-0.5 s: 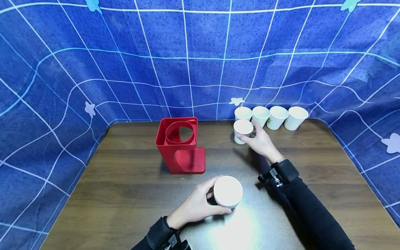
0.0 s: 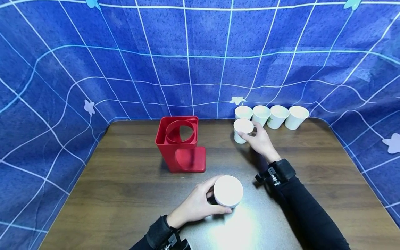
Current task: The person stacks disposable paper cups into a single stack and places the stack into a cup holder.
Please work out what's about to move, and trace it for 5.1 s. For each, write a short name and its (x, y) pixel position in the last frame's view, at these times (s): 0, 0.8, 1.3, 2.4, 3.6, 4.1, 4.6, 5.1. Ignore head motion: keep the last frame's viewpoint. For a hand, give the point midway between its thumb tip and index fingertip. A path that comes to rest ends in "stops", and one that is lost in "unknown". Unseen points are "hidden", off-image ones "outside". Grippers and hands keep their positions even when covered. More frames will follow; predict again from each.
white paper cup: (242, 130) (248, 140) (244, 145) (234, 174) (229, 187) (229, 190) stops
right hand: (240, 128) (246, 138) (243, 144) (235, 171) (228, 184) (229, 186) stops

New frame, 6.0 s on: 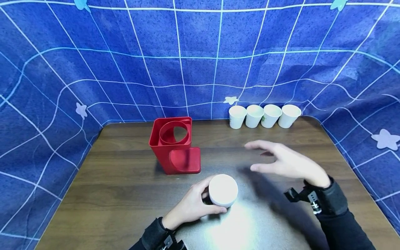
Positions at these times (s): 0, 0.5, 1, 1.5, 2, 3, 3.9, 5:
white paper cup: (289, 116) (289, 116) (289, 116) (289, 116) (289, 115) (299, 132) (279, 152) (225, 175)
right hand: (244, 156) (272, 120) (289, 102) (291, 105) (289, 111) (302, 129) (282, 149) (226, 171)

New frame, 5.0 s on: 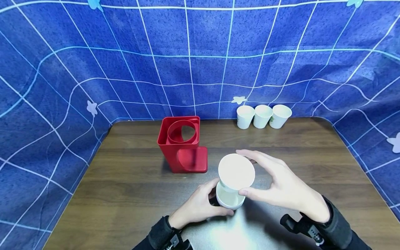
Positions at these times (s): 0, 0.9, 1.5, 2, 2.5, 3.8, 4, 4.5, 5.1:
white paper cup: (235, 176) (233, 188) (232, 190) stops
right hand: (235, 172) (232, 185) (231, 187) (229, 189) (228, 190) (238, 167) (246, 150) (262, 127) (280, 112)

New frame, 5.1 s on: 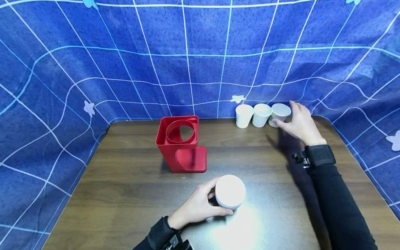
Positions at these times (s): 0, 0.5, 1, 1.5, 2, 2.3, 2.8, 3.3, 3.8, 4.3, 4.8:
white paper cup: (279, 115) (279, 115) (279, 115) (282, 116) (284, 125) (285, 129) (281, 131) (273, 137) (267, 151) (253, 169) (240, 180)
right hand: (279, 111) (282, 107) (280, 108) (280, 110) (283, 120) (285, 124) (279, 127) (271, 133) (264, 148) (250, 166) (238, 177)

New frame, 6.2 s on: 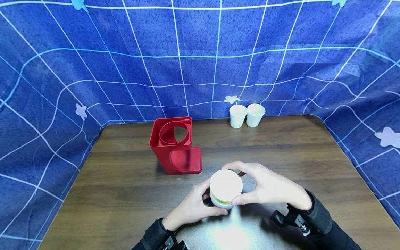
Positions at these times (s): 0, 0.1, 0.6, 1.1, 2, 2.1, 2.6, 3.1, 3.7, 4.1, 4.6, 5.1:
right hand: (223, 186) (223, 187) (222, 187) (222, 189) (221, 190) (222, 189) (223, 188) (231, 178) (250, 138) (261, 121) (265, 112) (262, 107)

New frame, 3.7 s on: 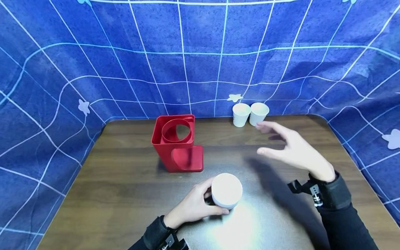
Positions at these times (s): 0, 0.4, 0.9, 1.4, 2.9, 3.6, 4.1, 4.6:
right hand: (254, 138) (266, 120) (270, 112) (266, 107) (257, 107) (256, 110) (256, 111) (260, 112)

